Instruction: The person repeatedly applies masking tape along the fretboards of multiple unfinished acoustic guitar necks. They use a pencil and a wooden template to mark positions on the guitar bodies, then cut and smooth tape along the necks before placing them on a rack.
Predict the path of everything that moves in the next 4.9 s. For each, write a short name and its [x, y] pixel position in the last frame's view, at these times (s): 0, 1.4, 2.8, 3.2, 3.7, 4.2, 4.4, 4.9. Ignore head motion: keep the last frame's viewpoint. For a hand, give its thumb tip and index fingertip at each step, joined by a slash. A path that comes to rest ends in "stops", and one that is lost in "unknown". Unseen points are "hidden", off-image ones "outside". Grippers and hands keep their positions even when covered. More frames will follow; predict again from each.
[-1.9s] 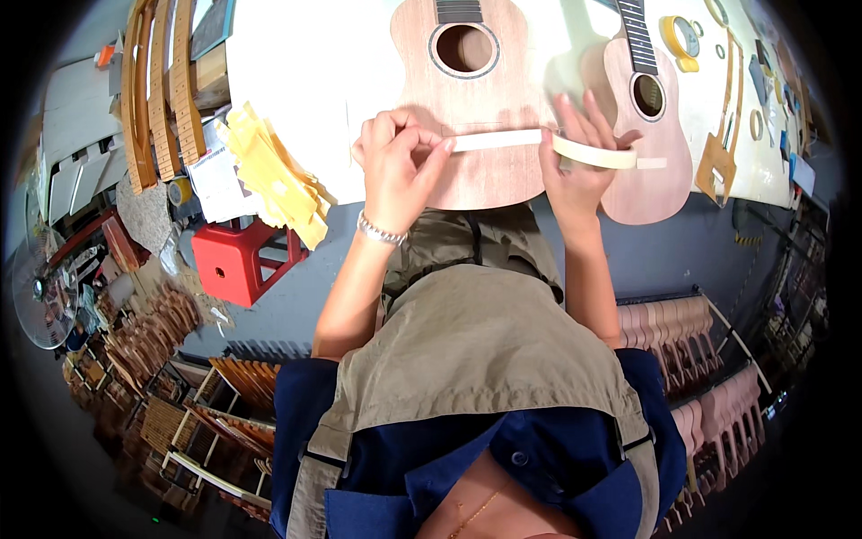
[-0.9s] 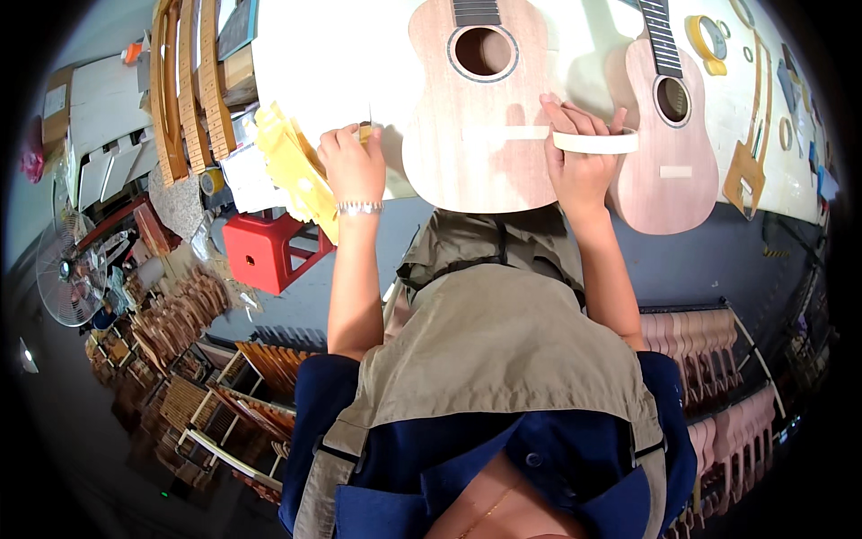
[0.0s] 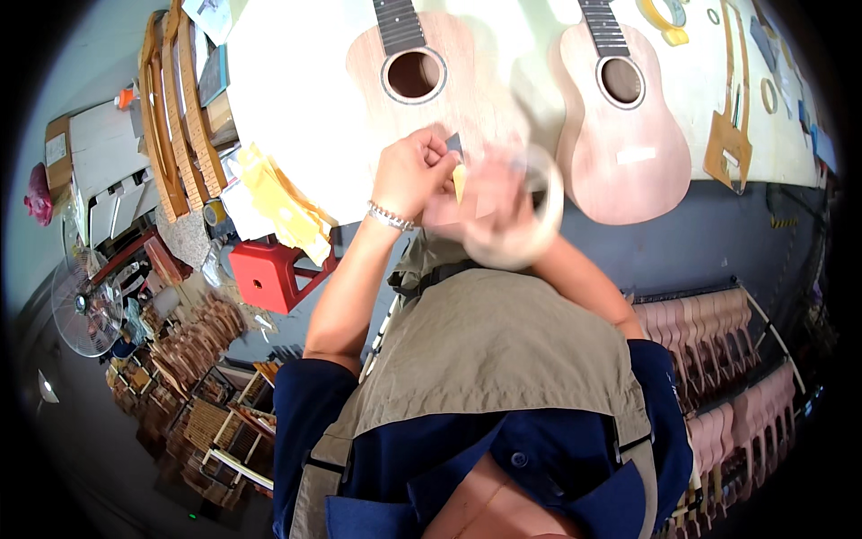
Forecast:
unfinished wooden ukulele: [418, 86] [319, 25] [348, 22] stops
unfinished wooden ukulele: [621, 86] outside outside stops
cream masking tape roll: [515, 209] [700, 77] stops
yellow masking tape roll: [663, 12] [663, 12] [645, 164] [638, 164] [633, 161] [624, 152] stops
yellow-handled blade: [458, 167] [324, 86] [324, 86] [324, 86] [324, 86] [324, 86] [324, 86] [520, 94]
left hand: [455, 156]/[445, 159] [358, 53]/[420, 31] [342, 25]/[340, 23] [350, 16]/outside [351, 34]/outside [517, 162]/[537, 104] [369, 114]/[348, 103] [503, 109]/[498, 77]
right hand: [475, 173]/[468, 153] outside [632, 152]/[666, 142] [611, 142]/[668, 155] [608, 137]/[663, 153] [596, 124]/[643, 130] [593, 117]/[629, 115] [588, 115]/[616, 107]

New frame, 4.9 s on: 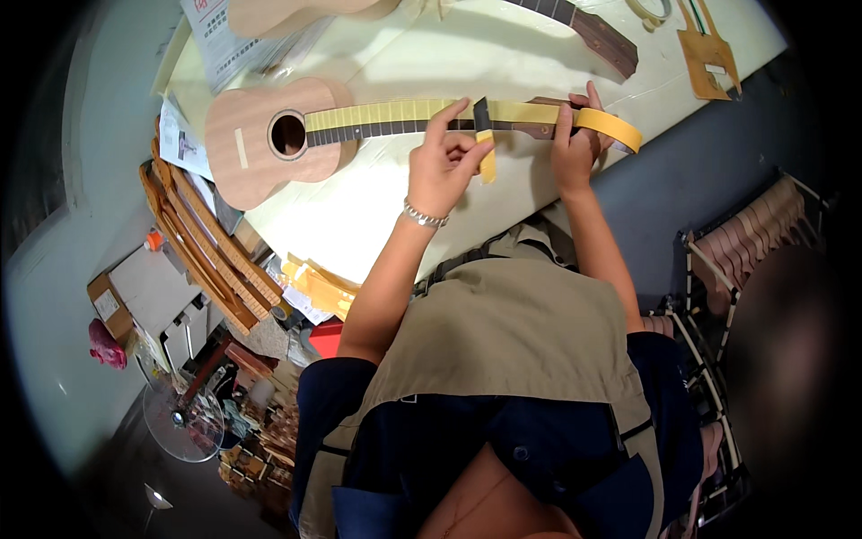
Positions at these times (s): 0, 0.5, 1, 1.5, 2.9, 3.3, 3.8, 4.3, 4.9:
yellow masking tape roll: [607, 131] [599, 160] [589, 149] [619, 138] [600, 124] [599, 120] [592, 122] [640, 92] [673, 73]
yellow-handled blade: [485, 139] [506, 133] [487, 166] [474, 172] hidden hidden [490, 132] [470, 65] [464, 93]
left hand: [483, 146]/[465, 117] [508, 134]/[494, 95] [505, 160]/[489, 133] [318, 134]/[310, 129] [516, 173]/[514, 124] [489, 156]/[478, 145] [501, 130]/[486, 99] [503, 64]/[499, 50] outside
right hand: [564, 108]/[587, 85] [547, 143]/[548, 121] [548, 146]/[607, 102] [601, 133]/[620, 102] [554, 109]/[606, 89] [552, 109]/[583, 87] [536, 119]/[550, 92] [608, 80]/[641, 64] [658, 63]/[679, 47]

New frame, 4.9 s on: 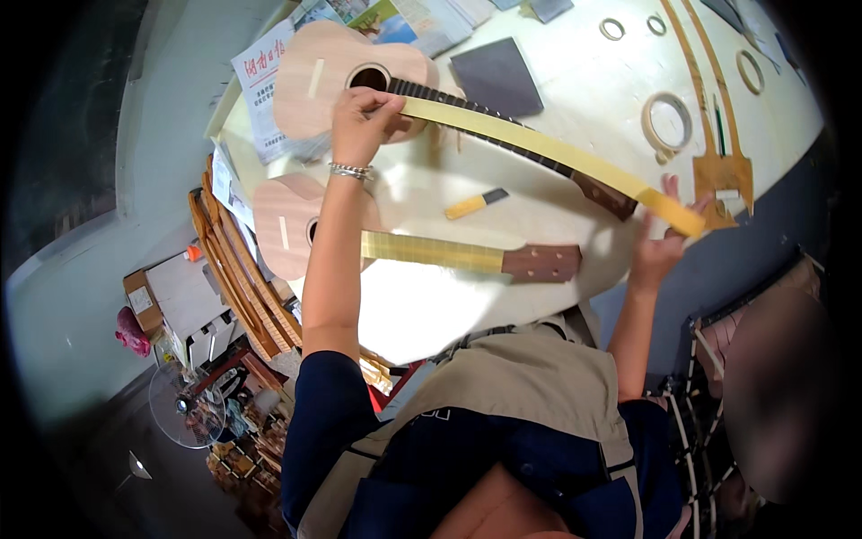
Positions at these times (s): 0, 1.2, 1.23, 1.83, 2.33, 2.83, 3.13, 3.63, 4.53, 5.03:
yellow masking tape roll: [672, 213] [646, 207] [645, 208] [644, 209] [633, 223] [626, 214] [679, 222] [655, 212] [648, 211] [642, 209]
yellow-handled blade: [475, 203] [475, 203] [478, 202] [535, 182] [545, 177] [528, 198] [518, 206] [518, 206] [518, 206] [535, 194]
left hand: [393, 99]/[389, 96] [506, 170]/[487, 105] [534, 191]/[520, 122] [546, 189]/[538, 169] [559, 178]/[559, 143] [565, 199]/[558, 179] [424, 144]/[420, 141] [392, 95]/[390, 88] [421, 141]/[393, 84] [553, 233]/[567, 220]
right hand: [657, 207]/[686, 184] [615, 186]/[672, 181] [614, 185]/[669, 178] [613, 184]/[655, 169] [596, 191]/[603, 173] [589, 207]/[626, 194] [711, 251]/[714, 212] [623, 192]/[672, 179] [614, 186]/[629, 176] [611, 183]/[667, 176]

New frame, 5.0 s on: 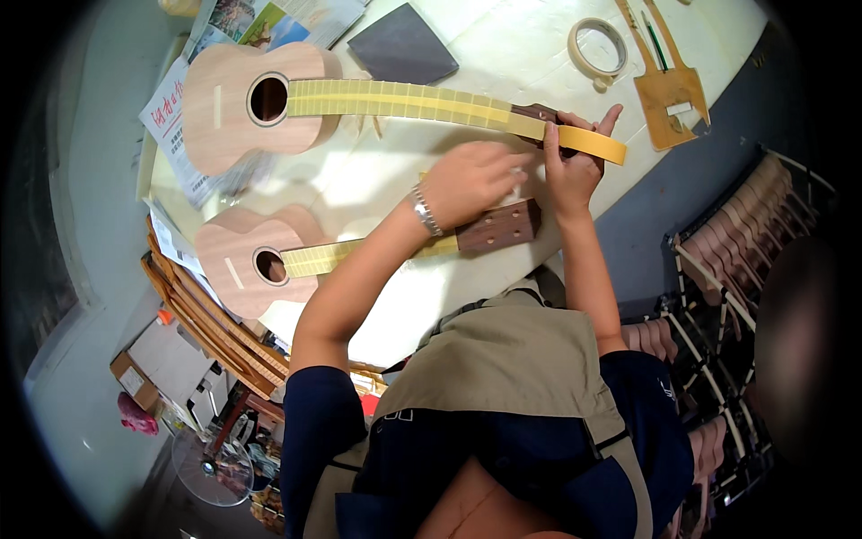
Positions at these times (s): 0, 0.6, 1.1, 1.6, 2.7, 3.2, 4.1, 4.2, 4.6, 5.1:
unfinished wooden ukulele: [292, 263] [292, 263] [292, 263] [292, 263] [402, 509] [445, 455] [628, 356] [628, 354] [620, 364] [613, 358]
unfinished wooden ukulele: [295, 98] [295, 98] [295, 98] [294, 103] [332, 388] [383, 437] [614, 357] [613, 355] [608, 365] [602, 359]
yellow masking tape roll: [591, 144] [587, 147] [515, 249] [504, 21] stops
yellow-handled blade: [472, 158] [491, 136] [491, 136] [463, 178] stops
left hand: [502, 193]/[513, 176] [494, 135]/[486, 100] [496, 132]/[487, 103] [442, 125]/[438, 90] outside/[210, 509] outside [562, 304]/[563, 286] [537, 291]/[531, 273] [553, 309]/[547, 297] [554, 316]/[548, 306]
right hand: [550, 125]/[610, 103] [546, 127]/[599, 103] [456, 209]/[457, 168] [429, 281]/[437, 272] outside [391, 479]/[390, 483] [621, 359]/[620, 361] [620, 359]/[618, 361] [614, 375]/[611, 378] [614, 368]/[607, 369]

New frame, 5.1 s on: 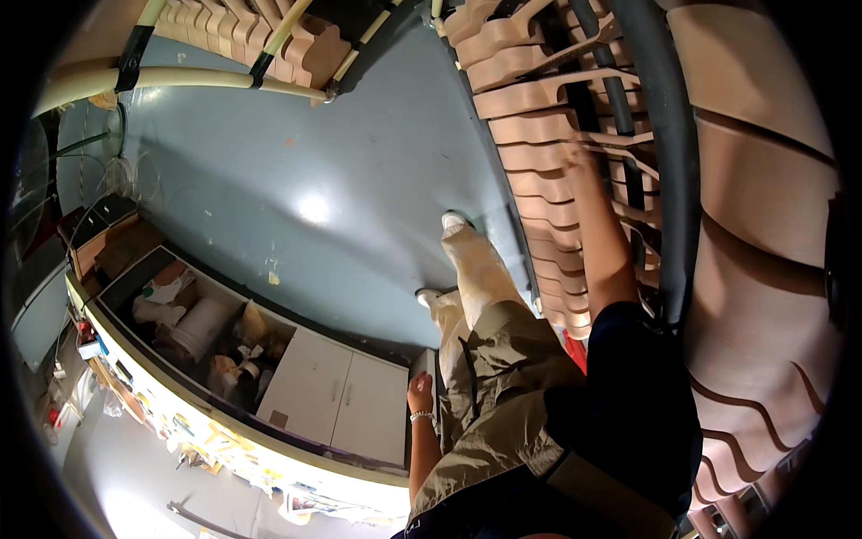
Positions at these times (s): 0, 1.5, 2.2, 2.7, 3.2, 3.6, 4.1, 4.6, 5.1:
yellow-handled blade: [327, 489] [327, 489] [327, 489] [352, 483] [353, 494] stops
unfinished wooden ukulele: hidden outside [387, 511] stops
unfinished wooden ukulele: hidden [322, 528] [290, 498] [317, 455] [323, 486] [319, 487] [314, 497] stops
long slotted wooden template: [232, 447] [232, 447] [232, 447] [232, 447] [232, 447] [232, 448] [313, 507] stops
green pencil: [233, 460] [233, 460] [233, 460] [233, 460] [222, 435] [227, 437] [300, 502] [303, 504] [309, 501]
left hand: [428, 373]/[424, 371] [378, 528]/[376, 525] [366, 507]/[366, 514] [357, 471]/[364, 473] [354, 482]/[362, 479] [344, 481]/[353, 479] [326, 484]/[342, 497] [324, 472]/[330, 486] [321, 475]/[330, 486]
right hand: [564, 125]/[572, 128] outside [279, 510]/[280, 502] [314, 493]/[317, 484] [220, 422]/[217, 414] [232, 419]/[225, 426] [309, 484]/[302, 489] [307, 484]/[308, 493] [311, 485]/[310, 490]

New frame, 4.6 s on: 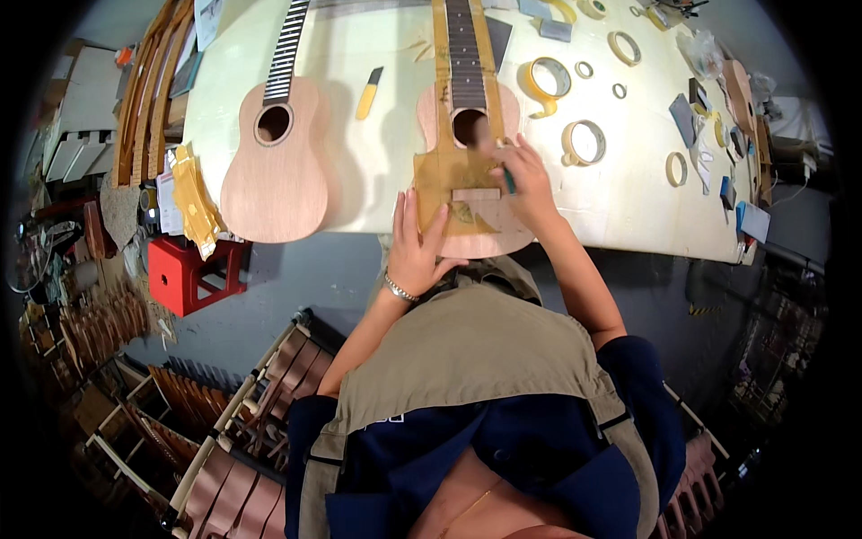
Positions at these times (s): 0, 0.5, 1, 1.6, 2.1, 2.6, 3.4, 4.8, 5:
cream masking tape roll: [583, 143] [583, 143] [583, 143] [583, 143] [583, 143] [583, 143] [583, 143] [576, 125] [572, 143]
long slotted wooden template: [462, 155] [469, 164] [464, 160] [301, 122] [277, 144] [290, 158] [299, 156] [634, 183] [634, 183]
green pencil: [506, 172] [494, 208] [536, 174] [357, 132] [293, 165] [284, 200] [343, 164] [632, 173] [632, 173]
left hand: [465, 260]/[444, 206] [469, 261]/[444, 206] [461, 263]/[438, 204] [268, 226]/[238, 182] [287, 250]/[256, 192] [291, 253]/[265, 197] [286, 250]/[256, 192] [465, 200]/[450, 149] [489, 193]/[485, 144]
right hand: [490, 172]/[487, 147] [485, 199]/[486, 192] [528, 164]/[528, 164] [347, 127]/[363, 131] [296, 180]/[291, 139] [277, 197]/[276, 189] [325, 154]/[342, 163] [600, 123]/[583, 120] [590, 156]/[591, 123]

